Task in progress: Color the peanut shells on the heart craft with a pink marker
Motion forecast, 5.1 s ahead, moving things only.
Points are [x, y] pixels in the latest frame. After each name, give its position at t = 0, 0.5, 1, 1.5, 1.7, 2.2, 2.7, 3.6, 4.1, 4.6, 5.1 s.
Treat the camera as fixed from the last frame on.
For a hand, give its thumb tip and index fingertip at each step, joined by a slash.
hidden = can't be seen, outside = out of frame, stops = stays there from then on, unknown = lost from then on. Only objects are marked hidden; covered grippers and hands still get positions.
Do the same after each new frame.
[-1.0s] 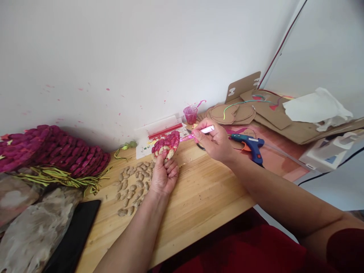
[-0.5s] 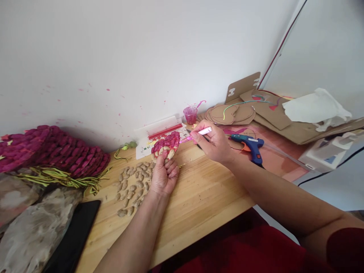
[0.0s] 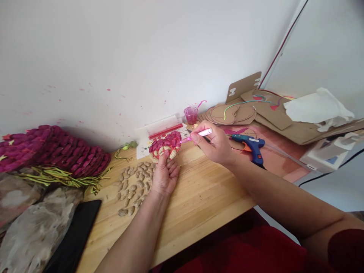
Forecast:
pink and white marker: [197, 136] [197, 134] [202, 109] [191, 107] [193, 108] [194, 103] [203, 118] [200, 130] [197, 135] [199, 133] [197, 137]
right hand: [191, 134]/[194, 137] [191, 133]/[196, 135] [197, 105]/[200, 108] [189, 109]/[190, 109] [189, 109]/[190, 110] [188, 104]/[191, 107] [195, 107]/[204, 114] [194, 127]/[198, 128] [191, 135]/[195, 137] stops

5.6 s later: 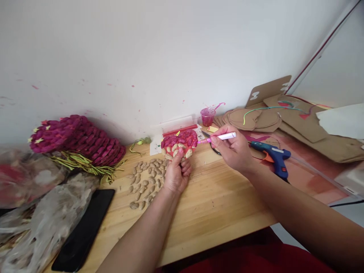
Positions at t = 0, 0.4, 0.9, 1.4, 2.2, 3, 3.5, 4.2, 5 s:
pink and white marker: [218, 138] [219, 137] [218, 138] [217, 138] [212, 144] [211, 148] stops
left hand: [185, 146]/[180, 158] [183, 147]/[180, 158] [184, 147]/[179, 159] [190, 149]/[181, 160] [191, 148]/[184, 160] [191, 148]/[184, 156] [192, 150]/[186, 153] [192, 150]/[187, 149] [190, 148]/[184, 157]
right hand: [211, 139]/[213, 139] [213, 136]/[215, 137] [213, 137]/[214, 139] [210, 138]/[213, 140] [206, 144]/[210, 146] [204, 148]/[206, 150] [203, 150]/[204, 152] [202, 151]/[204, 153] [204, 148]/[205, 149]

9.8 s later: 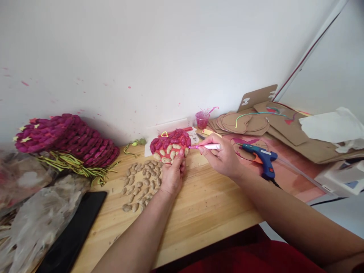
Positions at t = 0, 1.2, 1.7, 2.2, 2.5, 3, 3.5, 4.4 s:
heart-shaped peanut shell craft: [170, 146] [172, 144] [174, 144] [175, 144] [178, 145] [180, 144] stops
pink and white marker: [205, 146] [206, 112] [204, 114] [203, 123] [202, 135] [203, 142] stops
right hand: [200, 148]/[202, 148] [204, 116]/[203, 114] [201, 115]/[205, 116] unknown

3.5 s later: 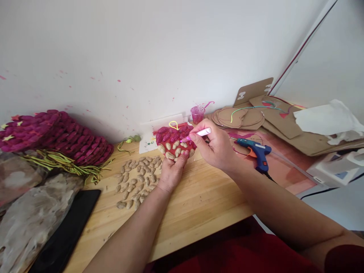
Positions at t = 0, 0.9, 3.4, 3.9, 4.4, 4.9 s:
pink and white marker: [196, 135] [196, 136] [192, 140] [190, 142] stops
left hand: [189, 150]/[188, 147] [188, 150]/[188, 147] [186, 149]/[183, 154] [185, 150]/[179, 162] [186, 150]/[181, 162] [179, 147]/[177, 160]
right hand: [191, 133]/[195, 137] [191, 135]/[195, 138] [185, 141]/[189, 143] [185, 144]/[187, 147] [184, 145]/[186, 148] [183, 147]/[184, 149]

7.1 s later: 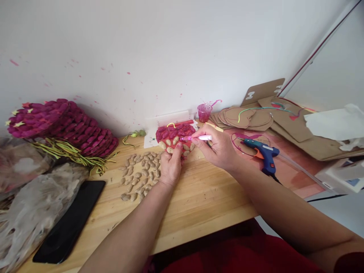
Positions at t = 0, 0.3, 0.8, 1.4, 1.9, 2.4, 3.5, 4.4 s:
pink and white marker: [197, 138] [199, 138] [199, 138] [196, 141] [196, 143] [201, 137] [204, 134] [205, 133]
right hand: [193, 139]/[195, 142] [194, 138]/[196, 140] [194, 139]/[197, 141] [192, 142]/[194, 145] [191, 145]/[192, 147] [195, 138]/[197, 141] [199, 133]/[201, 136] [198, 132]/[202, 136]

